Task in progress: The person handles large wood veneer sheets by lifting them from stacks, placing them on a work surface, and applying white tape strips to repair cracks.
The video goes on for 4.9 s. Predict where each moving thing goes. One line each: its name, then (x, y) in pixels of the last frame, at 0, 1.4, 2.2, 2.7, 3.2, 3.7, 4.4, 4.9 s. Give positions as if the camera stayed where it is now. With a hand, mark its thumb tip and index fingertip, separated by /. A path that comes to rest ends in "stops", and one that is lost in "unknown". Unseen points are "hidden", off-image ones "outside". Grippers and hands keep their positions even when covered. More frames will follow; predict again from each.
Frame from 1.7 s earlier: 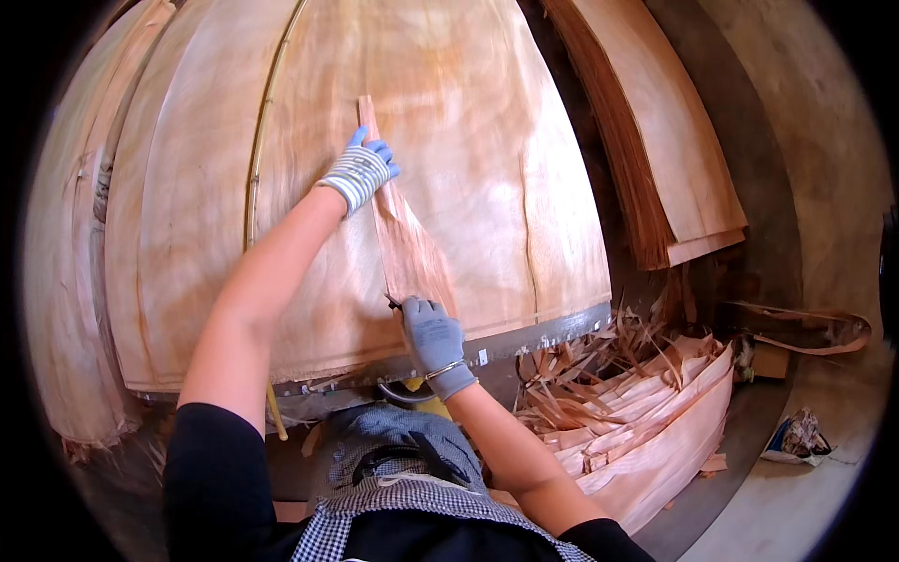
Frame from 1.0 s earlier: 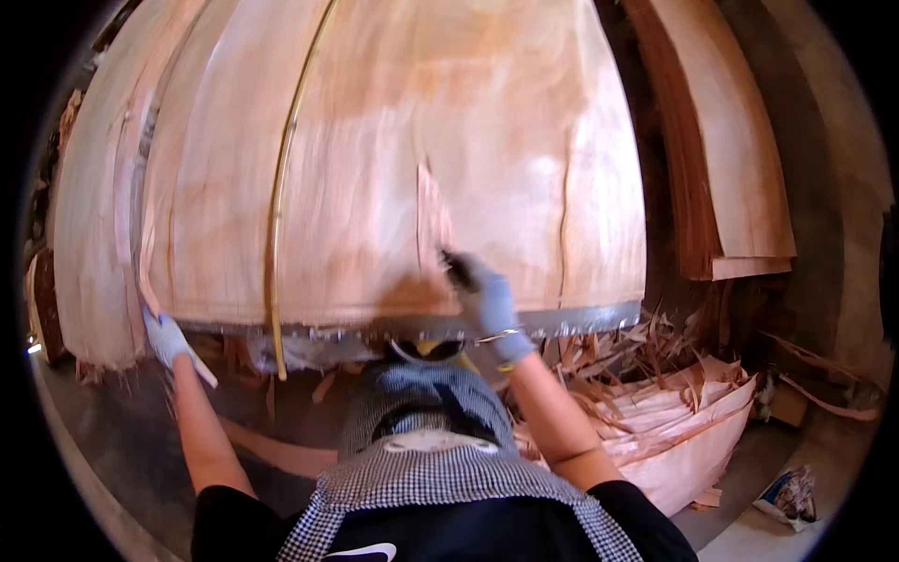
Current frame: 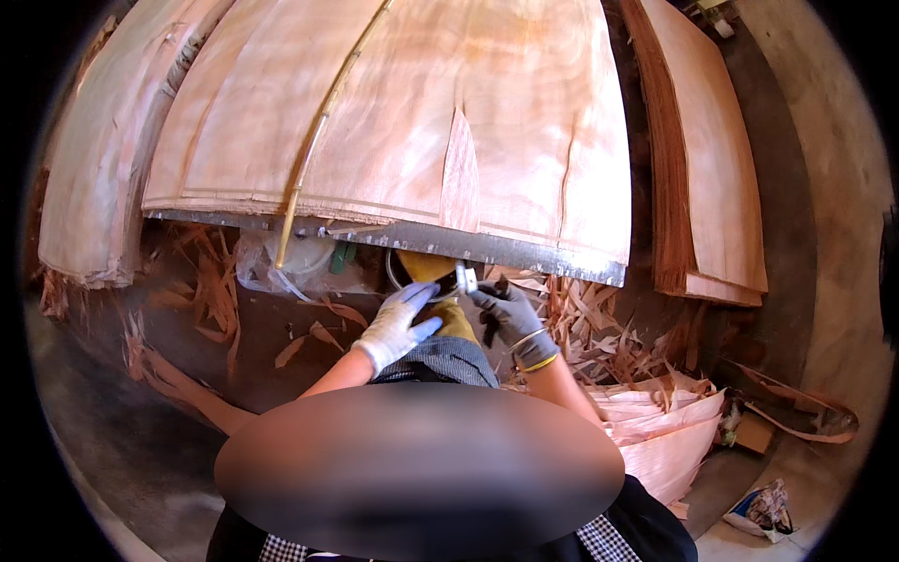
long bamboo stick: (317, 129) (317, 129) (317, 129) (317, 129) (317, 129) (393, 95) (352, 157) (180, 251)
large veneer sheet: (428, 84) (428, 84) (428, 84) (428, 84) (428, 84) (428, 84) (428, 84) (366, 39)
black utility knife: (492, 316) (486, 102) (515, 116) (460, 191) (532, 225) (522, 220) hidden hidden
small pointed veneer patch: (459, 171) (461, 167) (464, 194) (459, 167) stops
long white tape strip: (464, 280) (495, 166) (463, 189) (445, 204) (433, 199) (471, 209) stops
left hand: (437, 324)/(435, 286) (455, 153)/(435, 119) (457, 143)/(462, 123) (429, 226)/(427, 196) (488, 240)/(487, 214) (419, 244)/(412, 253) (279, 134)/(275, 113) (215, 172)/(205, 170)
right hand: (475, 294)/(472, 289) (468, 111)/(473, 119) (511, 121)/(513, 125) (451, 204)/(457, 208) (521, 235)/(534, 238) (523, 227)/(513, 214) (433, 330)/(432, 315) (366, 401)/(372, 383)

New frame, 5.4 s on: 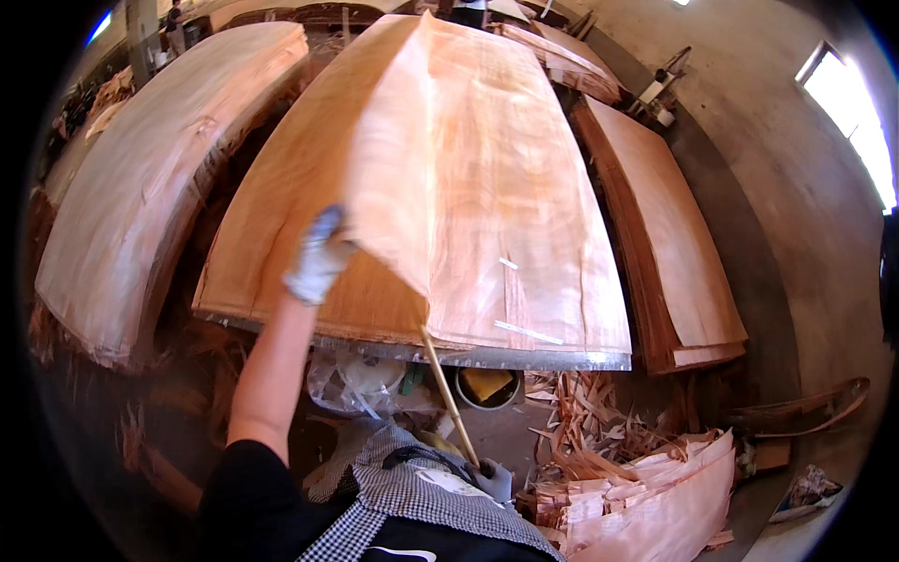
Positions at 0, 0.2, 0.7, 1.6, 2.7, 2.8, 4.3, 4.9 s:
long bamboo stick: (445, 391) (467, 376) (556, 355) hidden hidden hidden hidden hidden
large veneer sheet: (471, 183) (452, 178) (509, 216) (651, 250) (697, 259) (694, 260) (677, 268) (670, 291)
black utility knife: hidden hidden (579, 416) (730, 380) hidden hidden hidden hidden
left hand: (328, 215)/(349, 214) (273, 249)/(288, 245) (389, 293)/(389, 296) (644, 331)/(637, 338) (667, 350)/(665, 364) (663, 354)/(658, 361) (659, 345)/(653, 346) (663, 348)/(655, 354)
right hand: (464, 466)/(468, 465) (474, 446)/(476, 456) (582, 377)/(574, 386) (732, 360)/(730, 363) (764, 329)/(764, 331) (764, 329)/(764, 331) (731, 334)/(732, 336) (725, 347)/(725, 344)

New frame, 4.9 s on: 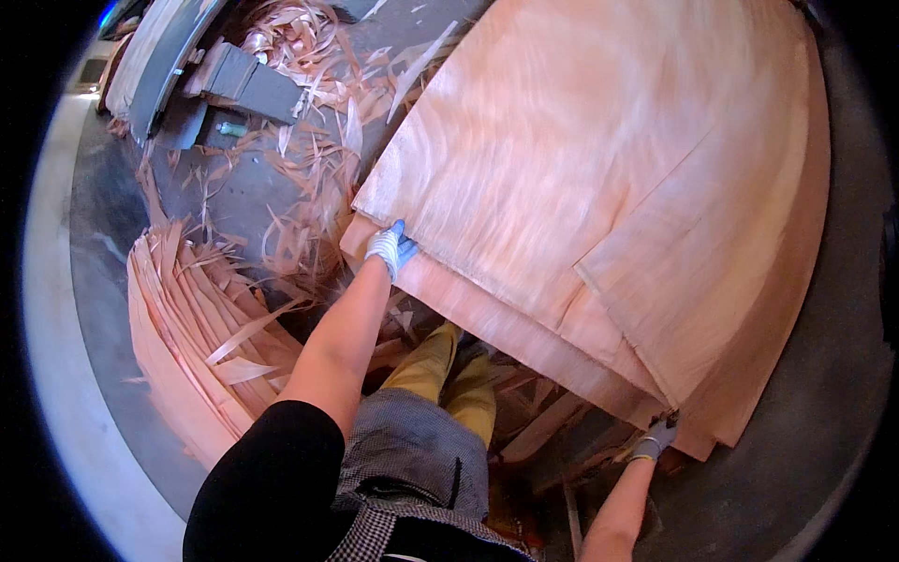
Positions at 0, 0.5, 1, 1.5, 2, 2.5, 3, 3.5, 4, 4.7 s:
long bamboo stick: hidden hidden (620, 421) (712, 368) (774, 318) (766, 334) (752, 335) (745, 347) (749, 353) (850, 177)
large veneer sheet: (597, 148) (588, 190) (634, 163) (734, 148) (714, 207) (724, 238) stops
small broken veneer scrap: hidden hidden hidden hidden (606, 325) (596, 329) (583, 357) hidden hidden hidden
left hand: (400, 220)/(400, 226) (385, 220)/(388, 223) (401, 234)/(399, 256) (501, 297)/(509, 275) (533, 295)/(516, 272) (624, 312)/(614, 291) (628, 400)/(625, 392) (659, 338)/(660, 314) (558, 452)/(554, 445) (482, 399)/(476, 377)
right hand: (668, 412)/(679, 406) (660, 404)/(667, 402) (577, 445)/(588, 443) (638, 390)/(636, 391) (653, 460)/(653, 461) (640, 473)/(637, 478) (617, 475)/(616, 479) (614, 479)/(611, 484) (611, 483)/(607, 484) (683, 417)/(678, 424)

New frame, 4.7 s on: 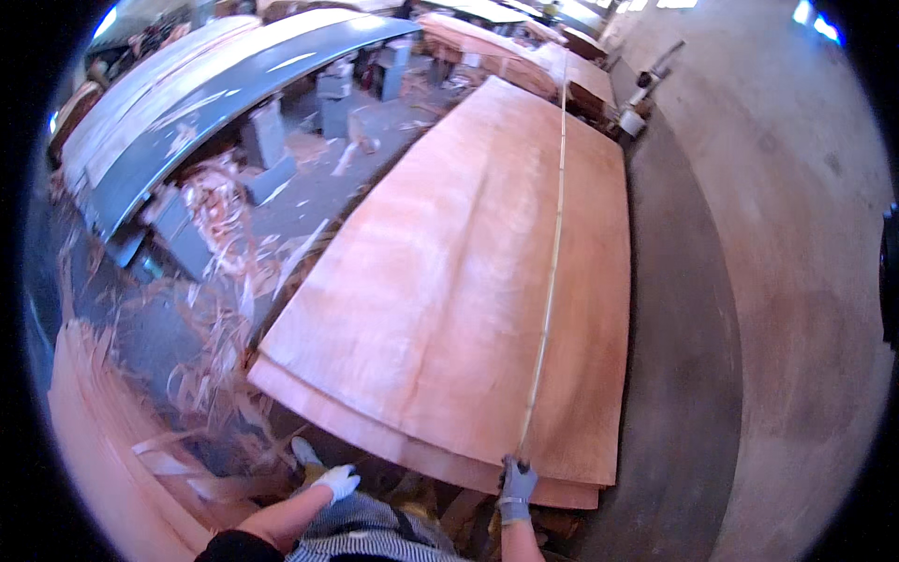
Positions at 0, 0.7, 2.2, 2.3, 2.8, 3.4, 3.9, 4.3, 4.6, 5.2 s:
long bamboo stick: (555, 267) (453, 243) (91, 142) (91, 140) (90, 141) (111, 128) (113, 118) (113, 118) (88, 169) (83, 158)
large veneer sheet: (183, 84) (183, 84) (183, 84) (183, 84) (183, 84) (144, 133) (142, 123) (151, 126) (139, 130) (125, 110)
black utility knife: hidden hidden hidden hidden hidden (106, 188) (102, 171) (91, 163) (83, 157) (71, 145)
left hand: (359, 479)/(353, 469) (220, 414)/(228, 414) (62, 238)/(65, 242) (61, 237)/(65, 242) (58, 228)/(61, 232) (86, 177)/(90, 172) (94, 161)/(100, 160) (105, 143)/(110, 150) (103, 144)/(106, 150) (87, 156)/(89, 166)
right hand: (508, 456)/(508, 463) (410, 361)/(404, 373) unknown

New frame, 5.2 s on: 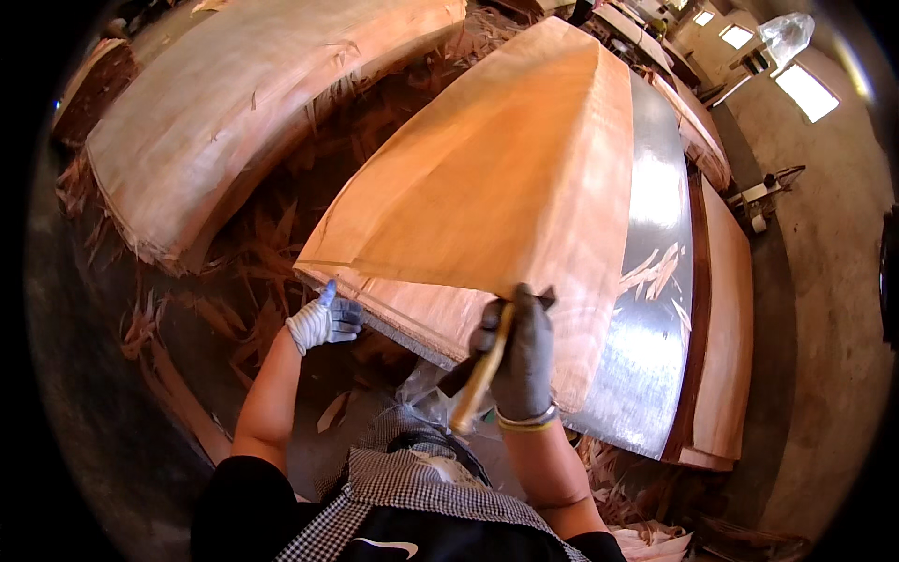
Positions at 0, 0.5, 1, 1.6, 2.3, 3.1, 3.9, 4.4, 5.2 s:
long bamboo stick: (486, 365) hidden hidden hidden (668, 460) (686, 392) (575, 247) (554, 250) (554, 250)
large veneer sheet: (492, 176) (525, 206) (601, 261) (618, 284) (644, 313) (627, 306) (598, 315) stops
black utility knife: (461, 375) hidden hidden hidden hidden hidden (578, 429) (574, 506) outside
left hand: (325, 273)/(353, 303) (357, 330)/(380, 318) (401, 403)/(417, 394) (542, 399)/(529, 414) (564, 417)/(571, 387) (563, 415)/(571, 401) (551, 332)/(552, 318) (571, 405)/(582, 390) outside
right hand: (530, 293)/(509, 306) (656, 382)/(656, 392) (658, 465)/(667, 462) (657, 471)/(663, 472) (651, 470)/(652, 469) (625, 501)/(627, 501) (570, 444)/(579, 428) outside outside

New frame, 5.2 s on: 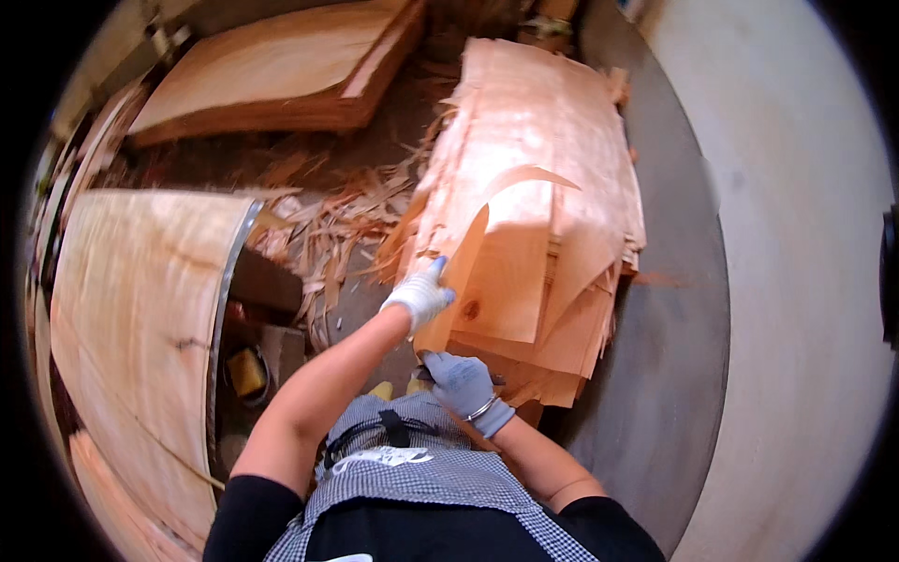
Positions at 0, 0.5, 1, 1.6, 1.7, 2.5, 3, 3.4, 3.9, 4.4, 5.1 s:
black utility knife: (423, 374) (301, 342) (229, 316) (231, 333) (231, 333) (173, 336) (185, 344) (176, 335) (166, 324) (179, 335) (202, 352)
wide pinkish veneer piece: (471, 260) (189, 280) (118, 331) (120, 326) (121, 325) (120, 324) (126, 328) (129, 331) (126, 331) (127, 323) (113, 306)
left hand: (441, 289)/(432, 266) (166, 277)/(167, 271) (119, 320)/(126, 324) (186, 349)/(173, 338) (187, 349)/(173, 338) (161, 339)/(154, 324) (164, 332)/(154, 323) (168, 332)/(155, 322) (169, 333)/(151, 321) (171, 333)/(157, 321) (171, 339)/(158, 326)
right hand: (425, 374)/(427, 356) (342, 341)/(350, 320) (221, 331)/(227, 328) (222, 345)/(233, 338) (223, 343)/(233, 337) (171, 343)/(179, 337) (186, 348)/(190, 343) (279, 384)/(281, 375) (169, 321)/(171, 317) (275, 375)/(273, 363) (171, 272)/(173, 257)

